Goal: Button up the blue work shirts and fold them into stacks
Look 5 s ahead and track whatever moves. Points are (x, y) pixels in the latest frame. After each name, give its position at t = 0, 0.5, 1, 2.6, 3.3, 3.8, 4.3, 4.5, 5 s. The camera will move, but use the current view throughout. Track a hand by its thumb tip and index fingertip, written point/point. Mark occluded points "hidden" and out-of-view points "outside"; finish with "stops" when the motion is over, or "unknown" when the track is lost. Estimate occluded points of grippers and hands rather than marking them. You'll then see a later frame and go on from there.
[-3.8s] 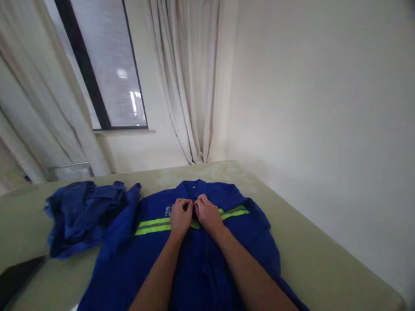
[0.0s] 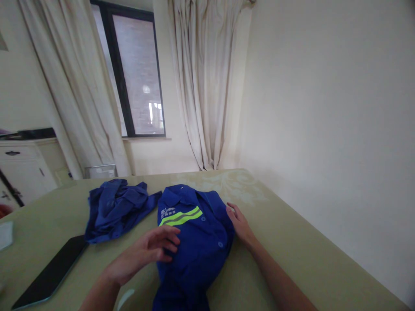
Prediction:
blue work shirt with reflective stripes: (193, 242) (192, 245) (198, 248) (205, 241) (204, 233) (204, 222) (203, 223) (203, 226) (200, 223)
left hand: (165, 248)/(177, 231) (161, 216)/(162, 208) (180, 238)/(178, 221) (142, 236)/(154, 247) (198, 229)/(192, 212) (196, 213)/(189, 201) (187, 219)/(193, 211) (210, 271)/(214, 247) (201, 232)/(203, 231)

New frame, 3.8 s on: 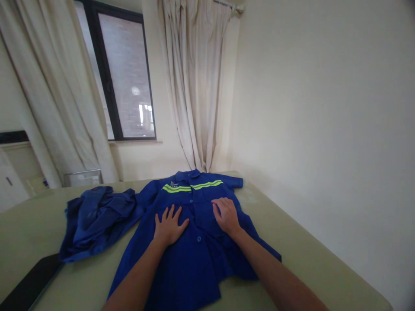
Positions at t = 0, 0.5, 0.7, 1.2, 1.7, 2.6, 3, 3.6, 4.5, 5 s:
left hand: (188, 219)/(180, 207) (178, 226)/(185, 217) (202, 280)/(206, 254) (193, 239)/(195, 238) (192, 241)/(194, 244) (191, 251)/(195, 250) (193, 251)/(198, 255) (193, 249)/(201, 248) (193, 252)/(196, 248) (191, 250)/(195, 247)
right hand: (215, 205)/(212, 203) (239, 246)/(237, 233) (241, 244)/(237, 227) (213, 226)/(209, 208) (205, 236)/(197, 227) (198, 245)/(196, 247) (198, 243)/(200, 247) (199, 245)/(203, 249) (193, 254)/(192, 245) (194, 249)/(194, 242)

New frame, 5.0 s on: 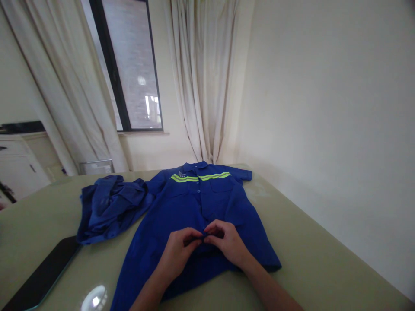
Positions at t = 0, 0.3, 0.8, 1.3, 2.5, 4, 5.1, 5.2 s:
left hand: (201, 241)/(204, 238) (201, 238)/(206, 237) (203, 242)/(208, 240) (202, 241)/(204, 235) (206, 243)/(204, 249) (201, 235)/(204, 236) (201, 230)/(204, 232) (200, 231)/(202, 232)
right hand: (204, 239)/(204, 233) (205, 239)/(204, 232) (207, 238)/(205, 230) (205, 235)/(204, 231) (207, 229)/(207, 236) (211, 231)/(210, 229) (208, 224)/(209, 226) (206, 225)/(209, 229)

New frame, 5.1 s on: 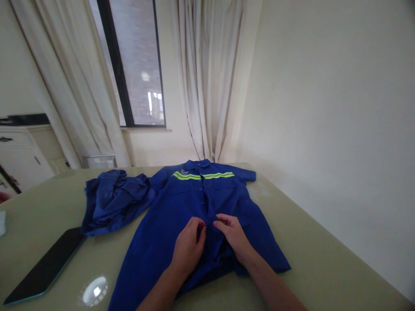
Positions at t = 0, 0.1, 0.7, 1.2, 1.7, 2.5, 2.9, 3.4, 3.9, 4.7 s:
left hand: (203, 226)/(206, 228) (202, 227)/(205, 228) (206, 224)/(207, 222) (207, 227)/(206, 219) (203, 222)/(205, 224) (203, 229)/(208, 231) (203, 228)/(208, 230) (201, 229)/(207, 231) (203, 225)/(207, 227) (204, 228)/(209, 226)
right hand: (211, 221)/(211, 223) (209, 221)/(212, 226) (209, 220)/(208, 227) (209, 222)/(208, 222) (217, 226)/(207, 223) (212, 226)/(211, 226) (211, 227)/(209, 231) (211, 224)/(207, 233) (210, 228)/(206, 228) (210, 222)/(209, 226)

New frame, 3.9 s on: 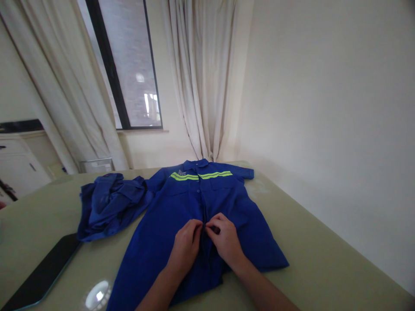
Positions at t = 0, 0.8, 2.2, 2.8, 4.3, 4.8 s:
blue work shirt with reflective stripes: (202, 219) (201, 221) (205, 235) (203, 229) stops
left hand: (201, 226)/(205, 228) (202, 228)/(207, 226) (220, 270)/(213, 241) (197, 221)/(199, 219) (204, 225)/(206, 221) (201, 224)/(203, 222)
right hand: (208, 228)/(204, 228) (208, 222)/(207, 226) (204, 222)/(207, 215) (211, 225)/(208, 215) (207, 219)/(208, 216) (215, 218)/(210, 221)

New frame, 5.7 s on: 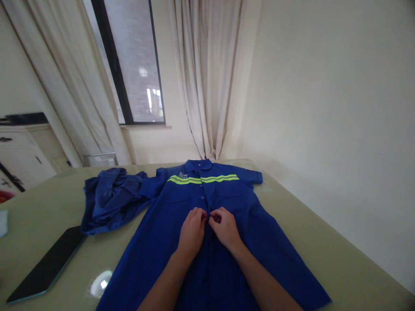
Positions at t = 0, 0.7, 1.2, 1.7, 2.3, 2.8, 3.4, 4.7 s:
blue work shirt with reflective stripes: (207, 228) (206, 227) (206, 227) (206, 227) (207, 228) (205, 229) (208, 238) (207, 236)
left hand: (202, 218)/(207, 219) (201, 218)/(208, 216) (201, 218)/(209, 216) (204, 215)/(205, 219) (204, 220)/(208, 216) (201, 221)/(204, 210) (199, 225)/(202, 220) (201, 210)/(205, 212)
right hand: (211, 218)/(208, 218) (208, 217)/(208, 218) (206, 219)/(207, 220) (208, 219)/(207, 221) (209, 216)/(208, 220) (213, 217)/(208, 212) (211, 214)/(210, 209) (208, 212)/(205, 212)

